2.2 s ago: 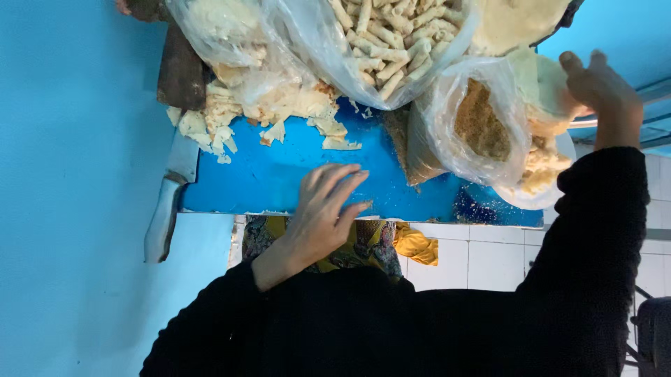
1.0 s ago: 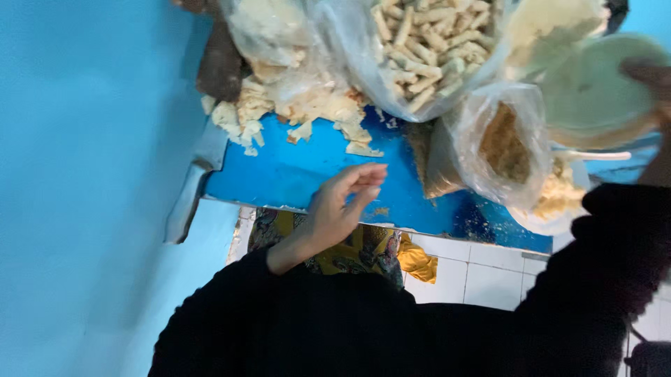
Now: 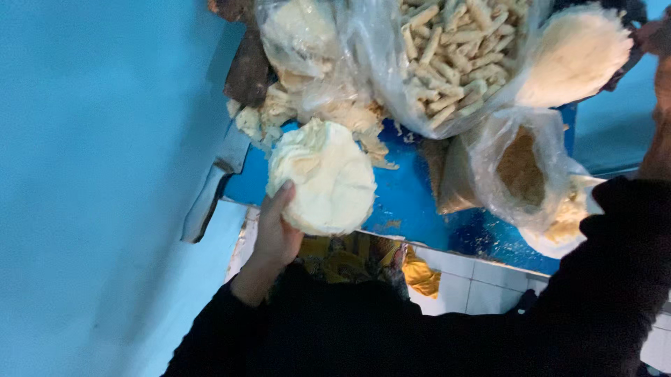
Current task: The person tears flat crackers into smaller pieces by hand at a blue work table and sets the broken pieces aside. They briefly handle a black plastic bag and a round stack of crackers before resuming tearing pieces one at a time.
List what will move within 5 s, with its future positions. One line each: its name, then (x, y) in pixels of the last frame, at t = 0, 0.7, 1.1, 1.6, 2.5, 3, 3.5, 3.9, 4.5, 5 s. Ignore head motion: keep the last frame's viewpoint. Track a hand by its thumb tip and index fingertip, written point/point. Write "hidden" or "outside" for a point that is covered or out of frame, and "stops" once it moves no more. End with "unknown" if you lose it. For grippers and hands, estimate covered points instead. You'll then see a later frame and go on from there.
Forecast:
thick round stack of pale wrappers: (322, 178) (326, 186) (328, 185) (340, 193) (332, 193) (332, 190) (330, 195) (325, 199) (323, 195) (342, 189)
thinner round stack of pale wrappers: (576, 55) (586, 54) (592, 57) (589, 79) (393, 156) (326, 183) (330, 191) (324, 196) (323, 193) (342, 185)
black plastic bag: (623, 42) (623, 42) (623, 42) (623, 42) (623, 42) (623, 42) (600, 50) (607, 34) (583, 32) (598, 29)
left hand: (288, 186)/(298, 167) (303, 198)/(295, 173) (307, 196)/(297, 175) (330, 202)/(308, 174) (317, 195)/(304, 171) (265, 189)/(287, 172) (291, 203)/(283, 184) (298, 202)/(281, 186) (298, 203)/(296, 180) (306, 192)/(318, 169)

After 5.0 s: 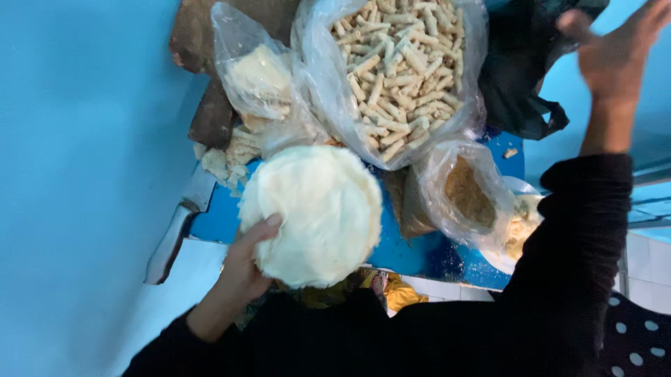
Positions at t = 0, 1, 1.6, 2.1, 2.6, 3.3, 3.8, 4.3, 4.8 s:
thick round stack of pale wrappers: (311, 217) (631, 61) (568, 68) (588, 65) (656, 74) (572, 70) (583, 43) (589, 33) (537, 25)
thinner round stack of pale wrappers: (311, 214) (635, 27) (573, 50) (593, 52) hidden hidden hidden hidden hidden
black plastic bag: (524, 68) (520, 63) (555, 115) (550, 129) (545, 91) (520, 39) (527, 51) (520, 74) (535, 45)
left hand: (275, 221)/(289, 200) (576, 19)/(589, 24) (557, 32)/(539, 52) (570, 22)/(579, 23) (561, 34)/outside outside outside (493, 72)/(498, 67) (552, 89)/(560, 82)
right hand: (566, 28)/outside (594, 66)/(594, 47) (629, 100)/(626, 84) outside/(612, 33) outside (621, 57)/(595, 41) (646, 33)/(623, 11) (638, 26)/(609, 12) (559, 34)/(550, 19)

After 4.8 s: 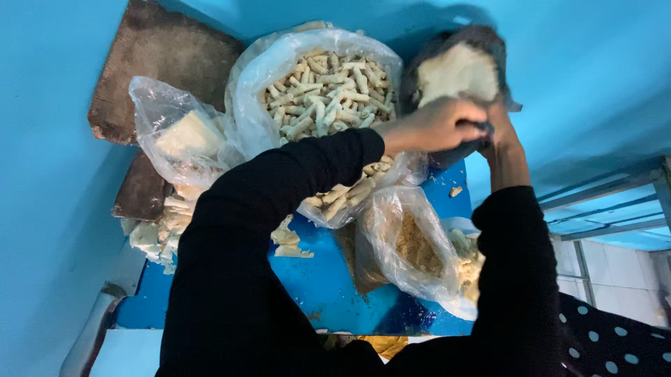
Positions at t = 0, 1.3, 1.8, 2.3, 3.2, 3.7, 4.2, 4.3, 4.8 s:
black plastic bag: (456, 94) (446, 94) (444, 94) (445, 95) (451, 96) (451, 103) (425, 106) stops
clear plastic bag of cut wrappers: (189, 141) (189, 141) (189, 141) (189, 141) (189, 141) (189, 141) (189, 141) (189, 141) (207, 123)
left hand: (477, 132)/(484, 126) (473, 95)/(452, 57) (449, 68)/(431, 73) (430, 51)/(431, 33) (441, 117)/(433, 99) (436, 93)/(437, 47) (197, 154)/(179, 114) (174, 176)/(148, 135) (179, 97)/(174, 78)
right hand: (476, 83)/(468, 69) (448, 57)/(455, 19) (429, 93)/(450, 42) (411, 79)/(409, 65) (440, 120)/(465, 54) (477, 114)/(470, 68) (501, 210)/(493, 192) (466, 234)/(459, 220) (262, 187)/(230, 148)

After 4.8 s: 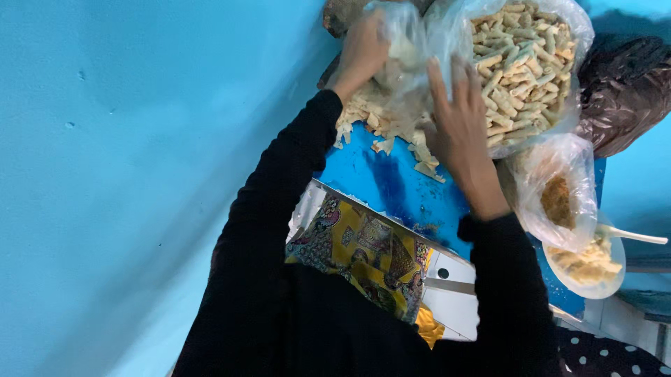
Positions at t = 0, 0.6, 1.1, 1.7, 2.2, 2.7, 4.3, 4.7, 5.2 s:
clear plastic bag of cut wrappers: (398, 54) (388, 59) (398, 70) (388, 55) (391, 55) (402, 65) (408, 87) stops
small stack of cut wrapper pieces: hidden hidden hidden hidden hidden hidden (425, 202) (415, 205) (411, 203)
left hand: (390, 24)/(393, 8) (389, 38)/(363, 41) (405, 51)/(381, 28) (370, 22)/(367, 20) (372, 16)/(387, 25) (397, 41)/(388, 35) (399, 100)/(404, 74) (410, 203)/(415, 187) (403, 214)/(401, 208)
right hand: (432, 118)/(434, 71) (451, 57)/(439, 56) (471, 102)/(448, 85) (441, 74)/(434, 74) (398, 73)/(399, 67) (389, 72)/(407, 38) (441, 203)/(451, 181) (427, 210)/(432, 189) (410, 221)/(422, 205)

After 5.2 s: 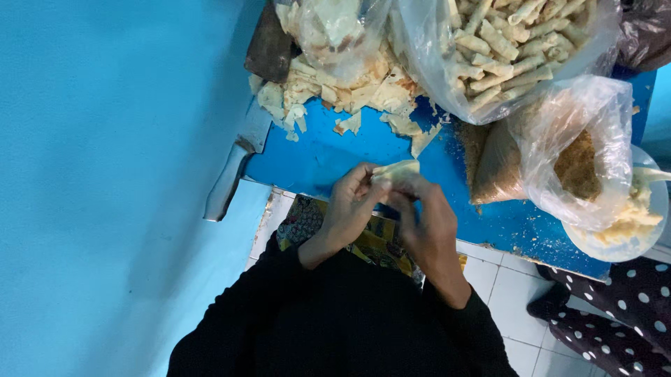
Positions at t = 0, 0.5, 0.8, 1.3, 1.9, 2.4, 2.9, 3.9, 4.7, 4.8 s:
small stack of cut wrapper pieces: (395, 176) (396, 186) (378, 186) (337, 162) stops
single small pale wrapper piece: hidden hidden (423, 184) (404, 207) stops
left hand: (390, 186)/(390, 175) (401, 203)/(395, 180) (382, 178)/(373, 162) (385, 231)/(389, 211) (377, 222)/(385, 215) stops
right hand: (396, 198)/(407, 180) (413, 197)/(425, 176) (437, 184)/(451, 167) (429, 228)/(437, 208) (569, 264)/(594, 244) (576, 257)/(590, 249) (465, 252)/(453, 225) (436, 217)/(412, 188) (537, 187)/(562, 146) (534, 181)/(557, 154)

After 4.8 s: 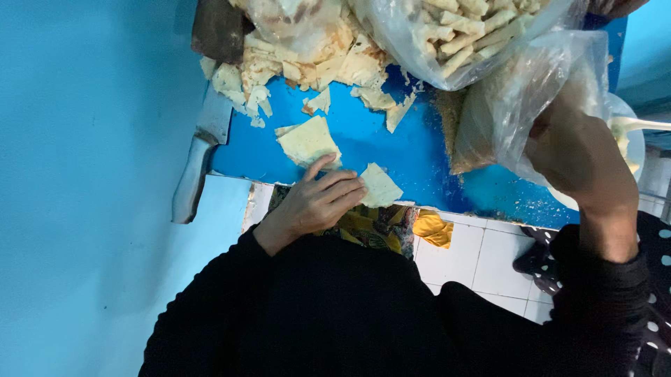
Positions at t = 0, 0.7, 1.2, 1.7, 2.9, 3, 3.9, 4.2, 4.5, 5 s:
single small pale wrapper piece: (379, 186) (379, 186) (377, 181) (378, 181) (374, 167) (376, 165) (381, 164) (376, 156) hidden hidden
left hand: (357, 201)/(365, 193) (361, 200)/(359, 193) (360, 195)/(360, 189) (360, 204)/(367, 193) (365, 175)/(364, 173) (364, 174)/(365, 169) (367, 198)/(357, 174) (359, 164)/(343, 122) (307, 149)/(296, 119) (314, 139)/(303, 116)
right hand: (510, 140)/(530, 110) (438, 161)/(457, 140) (401, 201)/(394, 184) (398, 204)/(386, 189) (384, 180)/(385, 129) (387, 177)/(382, 134) (401, 200)/(388, 164) (398, 173)/(393, 129) (420, 108)/(422, 92) (335, 140)/(329, 98)

